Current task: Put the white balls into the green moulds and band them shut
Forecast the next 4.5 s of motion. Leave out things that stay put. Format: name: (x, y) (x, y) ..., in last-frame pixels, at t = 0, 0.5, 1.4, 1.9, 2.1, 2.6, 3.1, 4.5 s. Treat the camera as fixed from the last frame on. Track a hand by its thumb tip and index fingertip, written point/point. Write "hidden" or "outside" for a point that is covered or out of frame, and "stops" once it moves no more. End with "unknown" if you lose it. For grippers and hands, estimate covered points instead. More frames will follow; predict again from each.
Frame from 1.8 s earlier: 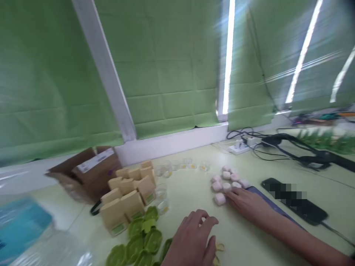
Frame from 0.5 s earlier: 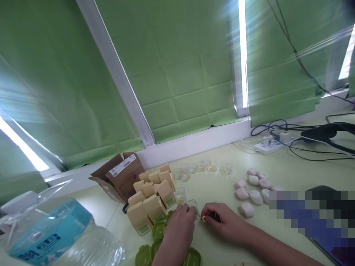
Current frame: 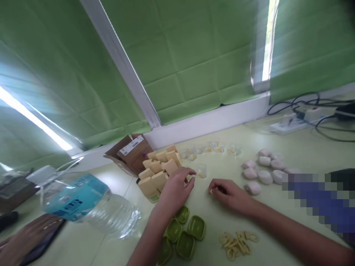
green square mould: (186, 246) (185, 238) (209, 184) (209, 187) (208, 187) (208, 193) (207, 192) (212, 190)
small yellow band: (211, 191) (210, 194) (211, 185) (212, 181) (209, 181) (214, 187) (211, 186) hidden
left hand: (191, 179)/(195, 175) (182, 257)/(189, 250) (219, 191)/(213, 178) (213, 193)/(209, 179) (214, 194)/(211, 180) (215, 196)/(209, 183) (219, 200)/(212, 185) (223, 204)/(213, 181)
right hand: (212, 192)/(209, 196) (211, 196)/(208, 198) (211, 180)/(212, 182) (211, 179)/(212, 179) (210, 185)/(211, 183) (212, 185)/(214, 185) (213, 185)/(212, 181) (217, 191)/(213, 186)

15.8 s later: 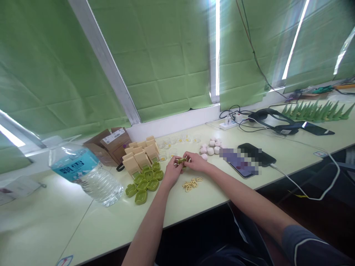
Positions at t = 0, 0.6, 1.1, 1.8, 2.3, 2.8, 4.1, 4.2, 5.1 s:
white ball: (204, 157) (204, 157) (204, 157) (202, 151) (190, 163) (182, 157) stops
left hand: (184, 162)/(182, 161) (184, 163)/(183, 162) (184, 162)/(183, 161) (177, 159)/(177, 156) (178, 159)/(176, 154) (185, 163)/(180, 155) (182, 165)/(181, 155) (183, 164)/(181, 154) (180, 159)/(180, 156)
right hand: (185, 163)/(184, 161) (184, 163)/(185, 162) (185, 163)/(185, 162) (199, 153)/(198, 152) (189, 169)/(189, 164) (184, 162)/(183, 155) (184, 162)/(185, 154) (183, 161)/(185, 156) (182, 163)/(179, 157)

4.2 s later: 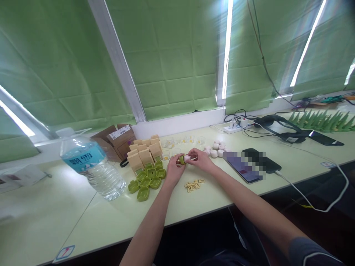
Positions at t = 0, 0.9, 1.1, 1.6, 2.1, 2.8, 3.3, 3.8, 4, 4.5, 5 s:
green square mould: (182, 160) (184, 163) hidden hidden hidden hidden hidden (185, 162) (185, 159) (177, 159) (175, 159)
white ball: (187, 158) (186, 160) (186, 160) (187, 161) (187, 161) (187, 162) (187, 162) (187, 159) (188, 156) (181, 158) (175, 154)
left hand: (187, 164)/(185, 154) (184, 159)/(184, 156) (184, 159)/(184, 157) (183, 159)/(184, 159) (182, 160)/(184, 159) (183, 160)/(185, 159) (183, 160)/(184, 159) (184, 158)/(184, 158) (186, 160)/(184, 155) (184, 157)/(181, 154) (172, 155)/(177, 157)
right hand: (187, 161)/(189, 156) (186, 163)/(183, 158) (185, 162)/(184, 158) (187, 164)/(183, 161) (186, 165)/(183, 162) (185, 165)/(185, 161) (184, 165)/(184, 160) (186, 162)/(186, 158) (187, 158)/(188, 155) (186, 158)/(184, 155) (178, 158)/(180, 150)

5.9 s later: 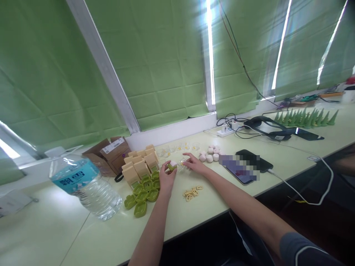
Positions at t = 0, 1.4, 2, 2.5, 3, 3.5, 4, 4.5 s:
green square mould: (171, 168) (178, 168) stops
white ball: (173, 163) hidden (181, 169) (182, 170) hidden hidden hidden hidden
left hand: (177, 168)/(171, 161) (183, 172)/(178, 160) (185, 173)/(176, 162) (184, 172)/(175, 162) (181, 171)/(176, 162) (179, 170)/(177, 165) (187, 174)/(186, 179) (200, 188)/(199, 188)
right hand: (183, 163)/(183, 156) (182, 163)/(183, 164) (183, 176)/(182, 165) (183, 173)/(182, 165) (181, 169)/(180, 164) (183, 172)/(180, 163) (184, 163)/(184, 163) (183, 166)/(184, 165)

